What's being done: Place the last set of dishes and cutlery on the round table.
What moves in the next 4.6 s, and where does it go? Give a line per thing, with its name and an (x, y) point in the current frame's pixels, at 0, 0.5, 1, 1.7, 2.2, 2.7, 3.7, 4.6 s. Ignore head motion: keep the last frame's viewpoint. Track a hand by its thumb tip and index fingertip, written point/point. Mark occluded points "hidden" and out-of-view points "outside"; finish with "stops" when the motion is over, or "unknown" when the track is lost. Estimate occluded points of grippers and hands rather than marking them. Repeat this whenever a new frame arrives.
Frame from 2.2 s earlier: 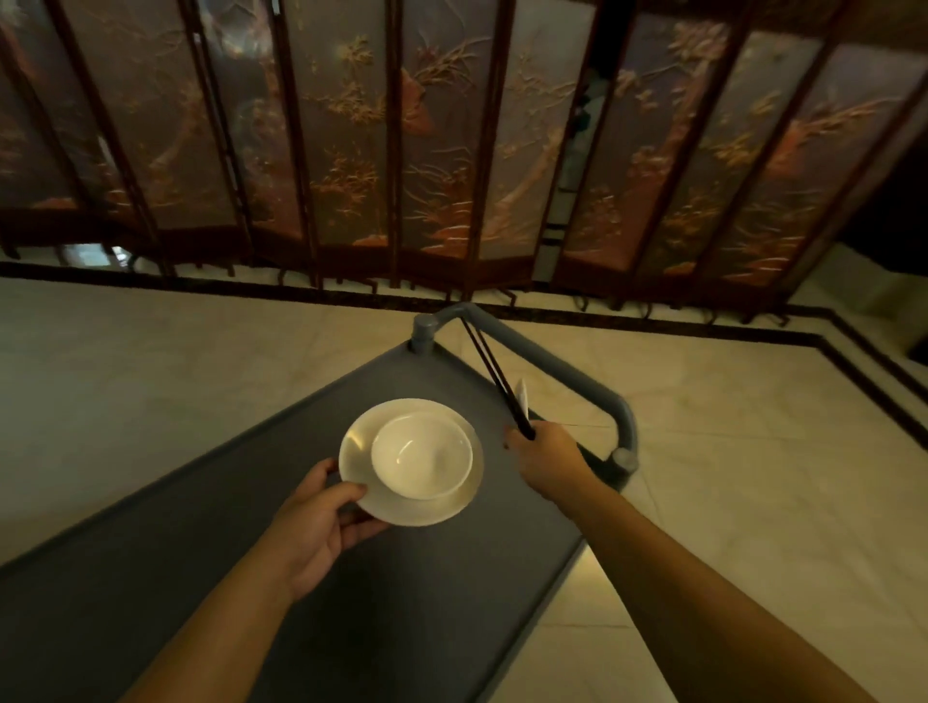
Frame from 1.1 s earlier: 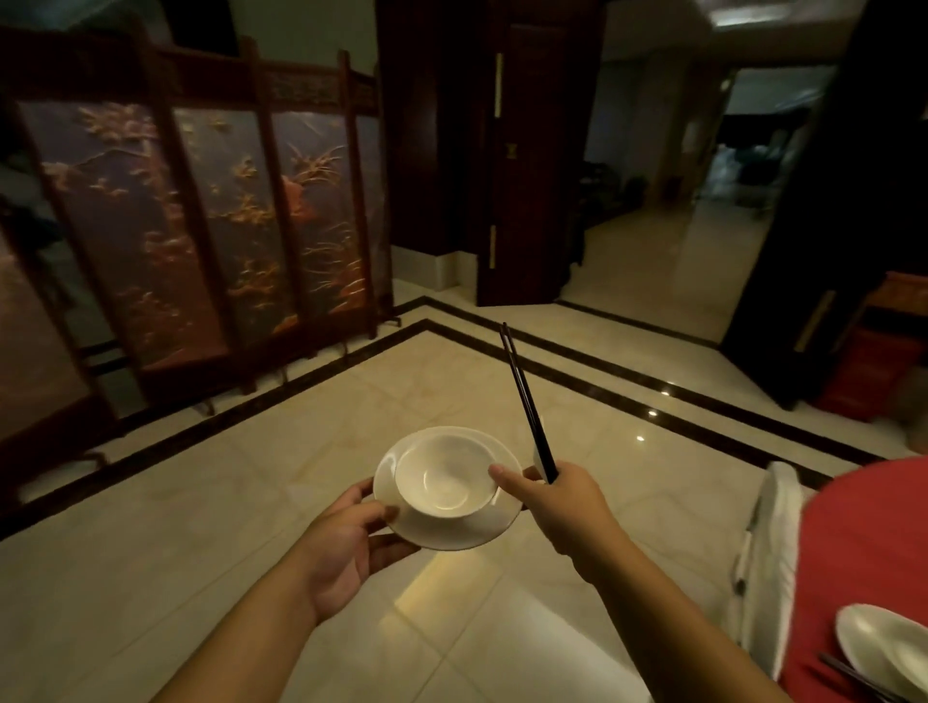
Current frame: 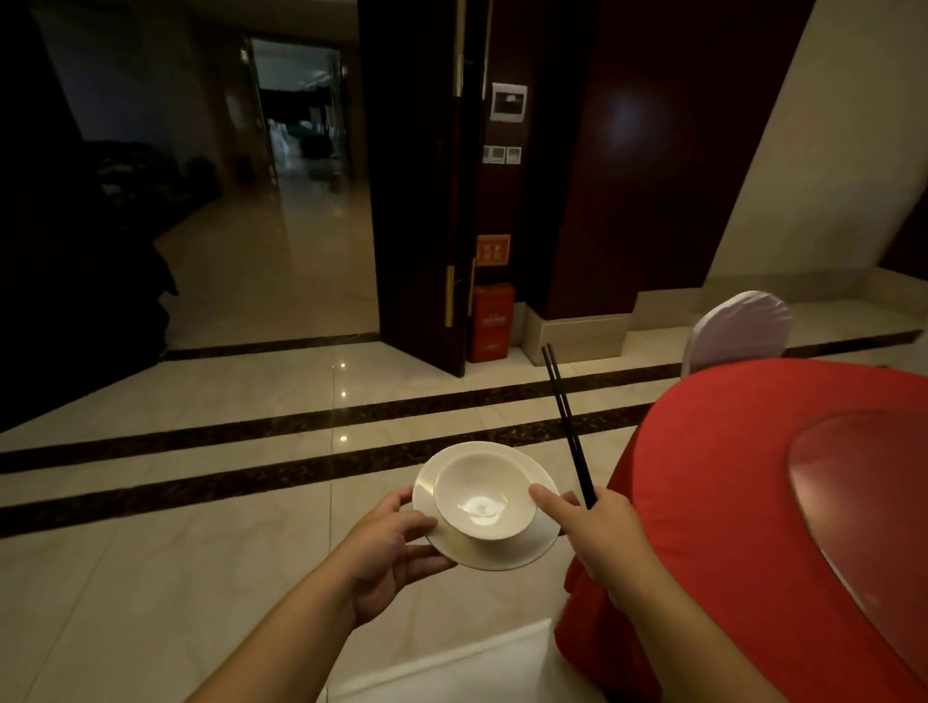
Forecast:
white plate with small bowl: (486, 503) (494, 344) (563, 279) (726, 255) (825, 269) (842, 289) (799, 360) (795, 373)
pair of black chopsticks: (576, 449) (551, 318) (604, 260) (769, 243) (869, 260) (860, 282) (791, 360) (786, 382)
white ceramic spoon: hidden hidden hidden (759, 254) (851, 268) (842, 279) (789, 349) (781, 371)
left hand: (435, 530)/(430, 494) (465, 345)/(465, 335) (542, 283)/(547, 277) (708, 258)/(717, 254) (805, 272)/(822, 272) (834, 300)/(852, 305) (805, 363)/(814, 368) (809, 368)/(812, 380)
right hand: (534, 486)/(554, 503) (525, 323)/(545, 339) (581, 269)/(589, 284) (747, 251)/(748, 258) (836, 269)/(833, 280) (837, 290)/(826, 289) (787, 354)/(782, 364) (788, 374)/(777, 385)

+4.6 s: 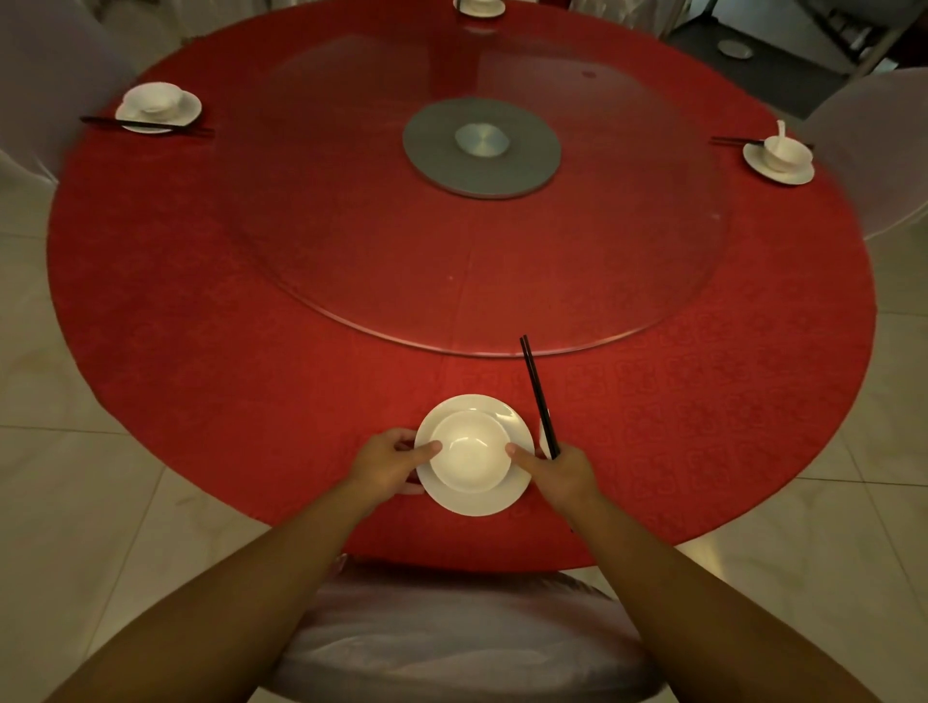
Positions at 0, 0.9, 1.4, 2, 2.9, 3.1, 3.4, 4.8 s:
pair of black chopsticks: (547, 425) (534, 405) (458, 402) (423, 433) (434, 434) (447, 432) (505, 426) (535, 465)
white ceramic spoon: (545, 442) (551, 407) (479, 405) (493, 439) (493, 457) stops
left hand: (439, 447)/(426, 442) (418, 410)/(415, 429) (469, 396)/(480, 417) (403, 417)/(420, 426) (417, 414)/(433, 424) (431, 409)/(447, 421) (492, 395)/(509, 411) (550, 546)/(550, 546)
right hand: (507, 447)/(522, 452) (554, 427)/(551, 459) (495, 430)/(469, 420) (521, 448)/(508, 439) (514, 469)/(510, 443) (532, 447)/(531, 424) (512, 448)/(513, 475) (527, 505)/(533, 493)

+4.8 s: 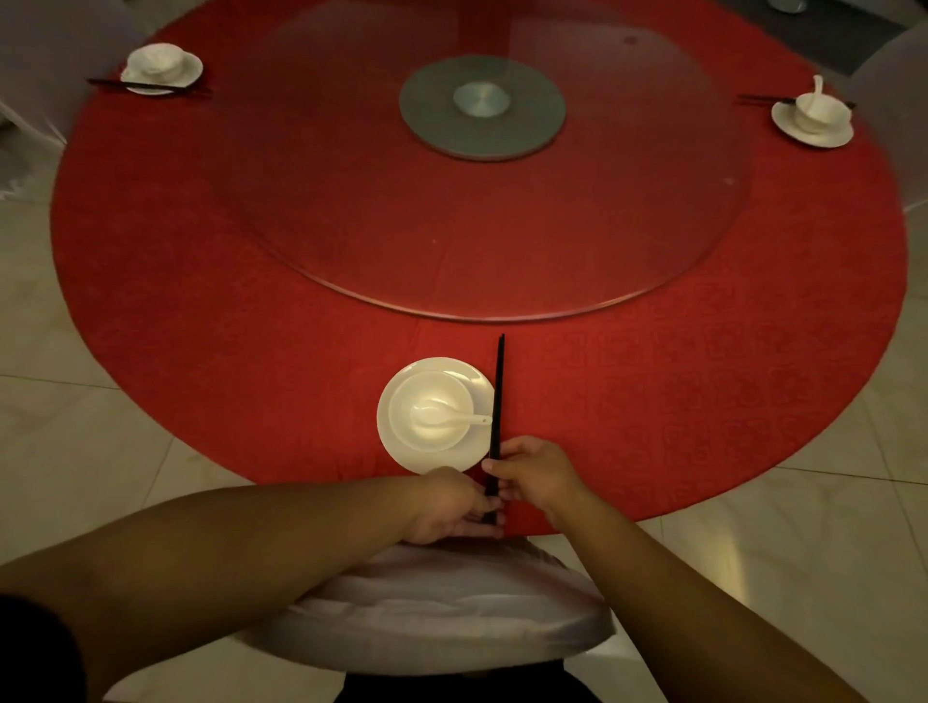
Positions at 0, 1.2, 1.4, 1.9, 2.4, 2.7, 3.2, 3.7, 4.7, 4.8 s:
pair of black chopsticks: (496, 428) (484, 421) (487, 421) (488, 422) (487, 422) (487, 424) (484, 421) (484, 419) (485, 405) (487, 406)
left hand: (503, 508)/(503, 508) (476, 497)/(495, 493) (476, 497)/(495, 491) (477, 498)/(494, 494) (486, 494)/(491, 503) (392, 477)/(390, 478) (388, 398)/(390, 398) (395, 401)/(391, 395) (391, 411)/(383, 418) (391, 414)/(381, 421)
right hand: (483, 466)/(493, 456) (480, 466)/(487, 448) (482, 466)/(487, 448) (485, 465)/(489, 449) (488, 458)/(494, 444) (503, 431)/(512, 424) (474, 429)/(494, 415) (477, 428)/(493, 411) (493, 421)/(500, 436) (491, 421)/(499, 439)

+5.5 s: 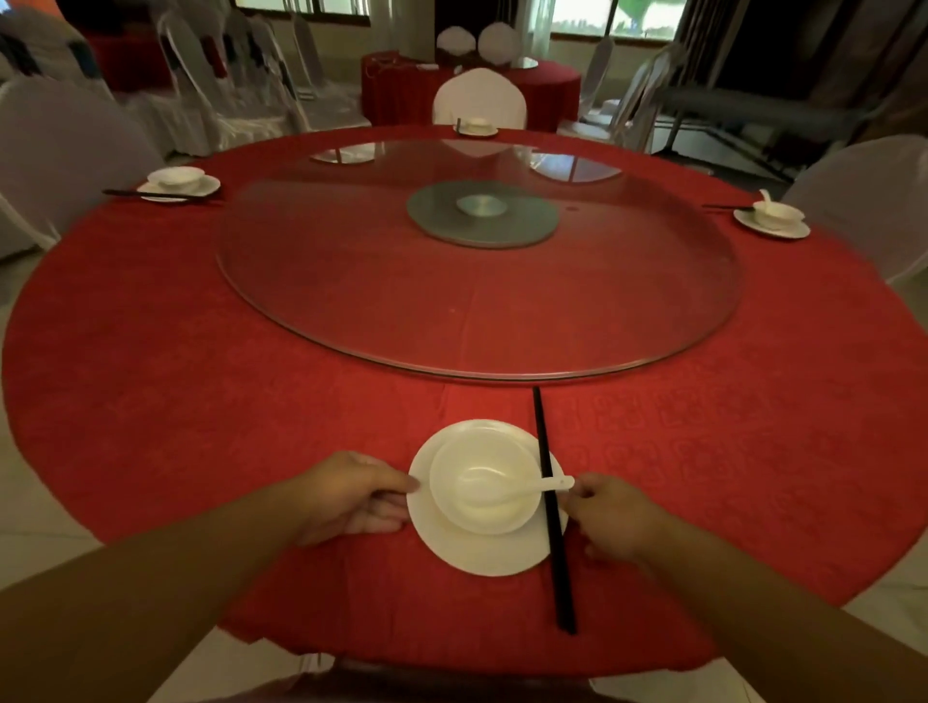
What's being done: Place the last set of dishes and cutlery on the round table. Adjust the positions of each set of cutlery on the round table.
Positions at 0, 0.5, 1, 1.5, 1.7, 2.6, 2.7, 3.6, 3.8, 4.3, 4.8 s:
pair of black chopsticks: (551, 502) (554, 501) (557, 503) (554, 499) (576, 493) stops
white ceramic spoon: (508, 488) (510, 488) (512, 489) (512, 487) (537, 483) stops
left hand: (420, 489)/(419, 495) (425, 493)/(418, 501) (429, 492)/(419, 501) (424, 482)/(420, 494) (408, 486)/(402, 498) (303, 447)/(304, 434) (390, 446)/(390, 434) (336, 406)/(343, 399) (99, 274)/(111, 263) outside outside
right hand: (560, 490)/(563, 511) (561, 487)/(568, 508) (564, 488)/(567, 508) (564, 484)/(554, 502) (557, 494)/(551, 514) (595, 423)/(586, 435) (597, 426)/(595, 438) (530, 416)/(554, 395) (278, 272)/(303, 259) outside outside

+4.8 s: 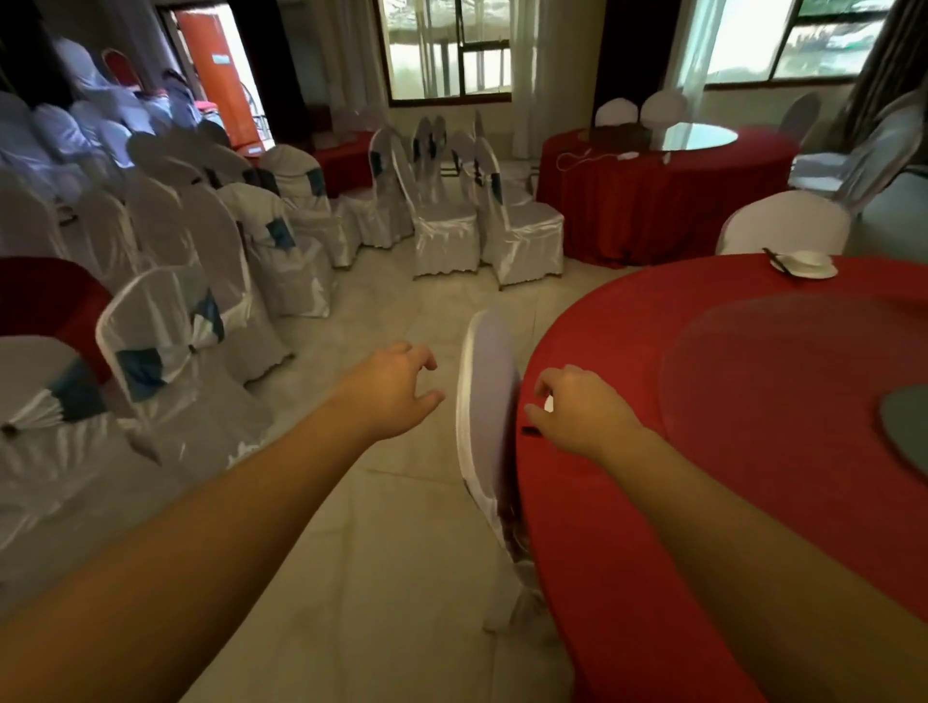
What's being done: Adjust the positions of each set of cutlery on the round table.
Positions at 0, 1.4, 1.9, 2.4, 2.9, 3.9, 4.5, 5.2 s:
white plate and bowl set with spoon and chopsticks: (550, 404) (550, 404) (586, 416) (586, 423) stops
left hand: (448, 382)/(435, 357) (573, 365)/(573, 363) (590, 391)/(594, 394) (587, 395)/(595, 399) (588, 397)/(596, 400) (605, 386)/(604, 389) (607, 386)/(606, 389) (602, 393)/(602, 395)
right hand: (531, 401)/(542, 396) (595, 429)/(594, 435) (579, 447)/(585, 451) (584, 452)/(586, 454) (587, 452)/(589, 450) (605, 454)/(599, 450) (591, 446)/(591, 446) (578, 452)/(589, 452)

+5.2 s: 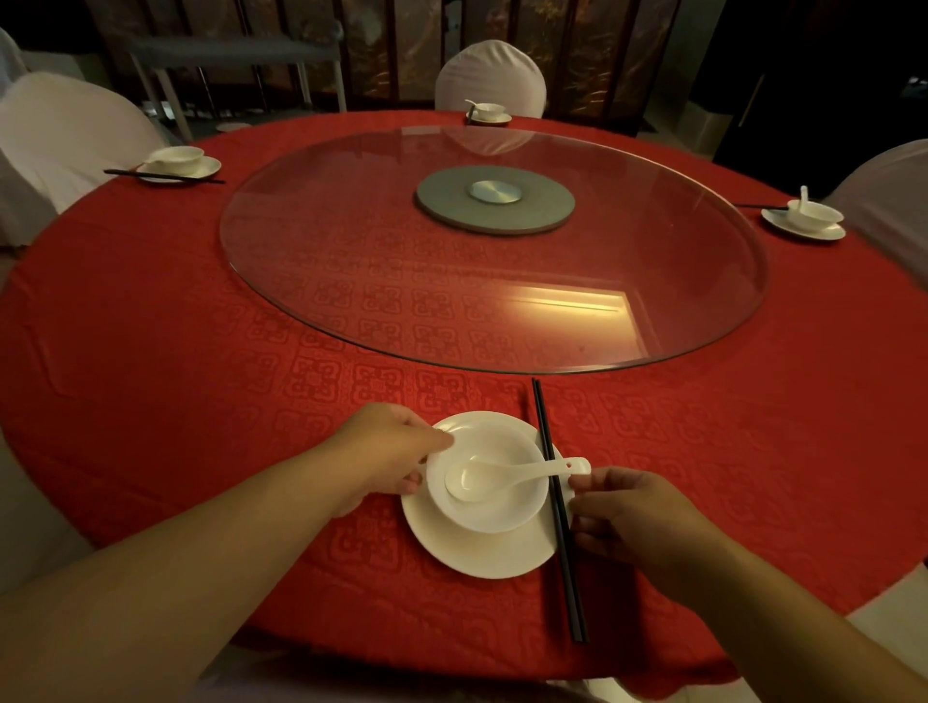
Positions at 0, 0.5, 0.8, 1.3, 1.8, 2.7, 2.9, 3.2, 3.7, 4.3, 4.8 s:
white plate and bowl set with spoon and chopsticks: (486, 488) (489, 488) (490, 466) stops
left hand: (445, 436)/(436, 441) (428, 416)/(429, 439) (368, 429)/(365, 448) outside outside outside outside outside (120, 79)/(126, 84) (199, 153)/(206, 159) (208, 159)/(207, 159)
right hand: (574, 515)/(565, 495) (573, 509)/(569, 494) (644, 490)/(639, 489) (134, 102)/(134, 116) outside outside outside outside (102, 111)/(107, 115) (142, 160)/(145, 166) (159, 167)/(161, 165)

